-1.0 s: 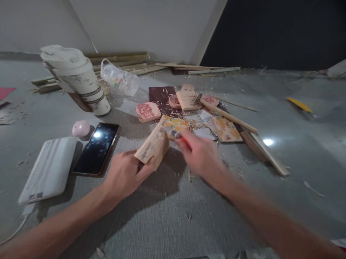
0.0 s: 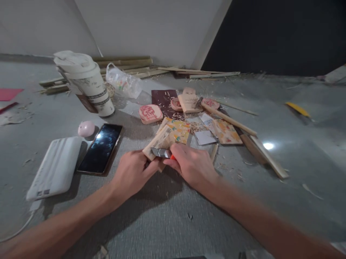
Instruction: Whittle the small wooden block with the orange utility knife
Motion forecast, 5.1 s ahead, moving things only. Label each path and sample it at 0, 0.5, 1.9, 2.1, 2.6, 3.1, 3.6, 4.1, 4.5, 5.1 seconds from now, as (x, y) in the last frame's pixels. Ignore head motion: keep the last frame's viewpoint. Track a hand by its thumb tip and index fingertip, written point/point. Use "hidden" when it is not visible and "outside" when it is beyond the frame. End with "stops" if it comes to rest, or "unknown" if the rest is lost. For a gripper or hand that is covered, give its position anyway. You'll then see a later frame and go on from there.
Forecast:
orange utility knife: (171, 156) (171, 155) (193, 133) (179, 152) (175, 158) (194, 129) (176, 157) (184, 145) (181, 152) (181, 153)
left hand: (158, 159)/(149, 172) (156, 156)/(149, 171) (156, 160)/(147, 173) (156, 157)/(147, 170) (157, 158)/(148, 171) (152, 162)/(143, 177) (156, 159)/(145, 174) stops
right hand: (164, 162)/(174, 160) (164, 159)/(172, 157) (189, 136)/(193, 143) (174, 156)/(180, 158) (168, 164)/(175, 164) (192, 133)/(195, 141) (169, 162)/(177, 163) (181, 148)/(185, 152) (173, 156)/(181, 159) (175, 156)/(181, 160)

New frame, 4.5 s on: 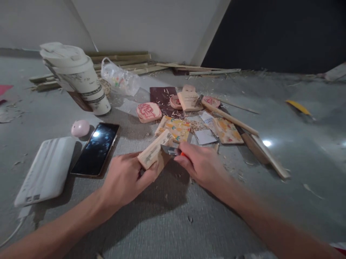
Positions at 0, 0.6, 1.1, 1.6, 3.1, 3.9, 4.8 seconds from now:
small wooden block: (156, 151) (154, 150) (162, 161) (154, 152) (159, 156) (156, 153) (160, 156)
orange utility knife: (181, 153) (181, 154) (198, 127) (179, 154) (186, 140) (181, 156) (180, 156)
left hand: (153, 160)/(143, 177) (152, 160)/(142, 175) (155, 167)/(145, 180) (153, 161)/(142, 176) (154, 166)/(144, 179) (151, 162)/(143, 176) (155, 165)/(148, 174)
right hand: (173, 158)/(181, 160) (175, 158)/(181, 161) (192, 132)/(197, 140) (172, 160)/(180, 162) (182, 143)/(187, 148) (174, 161)/(180, 163) (176, 159)/(180, 166)

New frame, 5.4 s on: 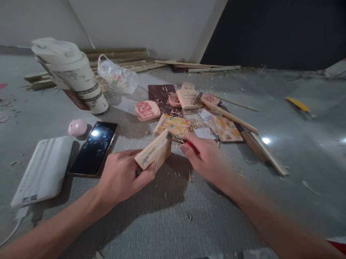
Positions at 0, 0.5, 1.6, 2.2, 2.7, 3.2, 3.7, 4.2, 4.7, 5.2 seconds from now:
small wooden block: (155, 151) (154, 151) (151, 150) (150, 152) (148, 150) (154, 187) (159, 169) (152, 153) (138, 149) (146, 155)
orange utility knife: (187, 144) (180, 153) (182, 149) (192, 135) (183, 151) (203, 128) (192, 152) (183, 168) (176, 174) (173, 163)
left hand: (150, 160)/(138, 174) (150, 160)/(140, 173) (154, 159)/(145, 169) (150, 162)/(146, 173) (151, 160)/(146, 171) (154, 182)/(144, 194) (158, 177)/(153, 183) (149, 154)/(151, 137) (155, 160)/(140, 130) (153, 164)/(149, 144)
right hand: (180, 145)/(185, 151) (174, 157)/(179, 160) (176, 151)/(182, 156) (189, 136)/(193, 142) (176, 154)/(183, 159) (196, 130)/(202, 140) (179, 157)/(181, 156) (163, 177)/(171, 171) (164, 179)/(160, 174) (174, 168)/(171, 164)

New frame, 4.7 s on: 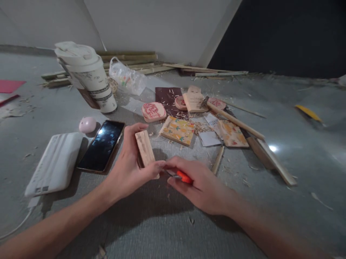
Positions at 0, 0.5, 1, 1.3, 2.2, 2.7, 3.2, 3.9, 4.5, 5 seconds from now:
small wooden block: (145, 149) (152, 155) (152, 154) (152, 154) (152, 155) (152, 156) (151, 154) (152, 156) (150, 157) (149, 158)
orange utility knife: (181, 176) (178, 165) (175, 168) (174, 169) (172, 169) (173, 167) (176, 165) (174, 167) (173, 165) (182, 154)
left hand: (160, 160)/(148, 131) (158, 164)/(156, 145) (167, 171)/(156, 143) (172, 173)/(157, 141) (172, 170)/(157, 142) (170, 167)/(157, 148) (169, 168)/(155, 146) (168, 166)/(157, 145) (168, 163)/(156, 149) (171, 167)/(152, 155)
right hand: (168, 179)/(164, 175) (179, 170)/(176, 165) (179, 171)/(171, 164) (179, 170)/(171, 162) (177, 170)/(171, 162) (177, 170)/(171, 159) (179, 169)/(172, 158) (176, 168)/(171, 158) (176, 168)/(171, 156) (185, 160)/(179, 144)

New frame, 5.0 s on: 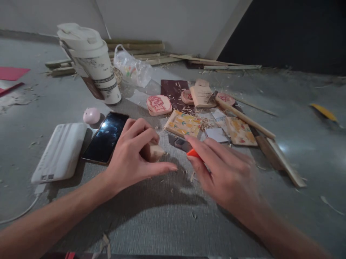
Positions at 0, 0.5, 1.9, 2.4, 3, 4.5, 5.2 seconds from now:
orange utility knife: (190, 150) (186, 154) (176, 162) (176, 161) (182, 155) (178, 162) (177, 162)
right hand: (192, 156)/(186, 139) (186, 158)/(181, 146) (180, 164)/(172, 151) (181, 163)/(173, 150) (183, 162)/(179, 142) (182, 163)/(173, 151) (181, 162)/(173, 151)

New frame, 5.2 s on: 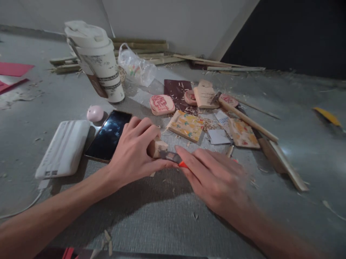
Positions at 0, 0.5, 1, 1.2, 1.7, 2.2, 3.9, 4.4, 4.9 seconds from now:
small wooden block: (157, 150) (158, 153) (156, 147) (158, 149) (159, 149) (158, 149) hidden (150, 133) (158, 139)
orange utility knife: (180, 162) (185, 154) (182, 159) (181, 160) (181, 161) (180, 161) (185, 162) (189, 153) (196, 147)
left hand: (178, 158)/(156, 145) (180, 158)/(156, 148) (177, 164)/(157, 140) (176, 164)/(158, 142) (177, 165)/(159, 143) (176, 157)/(156, 147) unknown
right hand: (185, 162)/(177, 151) (186, 161)/(182, 142) (184, 162)/(178, 150) (185, 162)/(176, 150) (184, 162)/(176, 151) (183, 162)/(176, 150) (183, 165)/(174, 156) (187, 155)/(181, 152) (192, 149)/(187, 143)

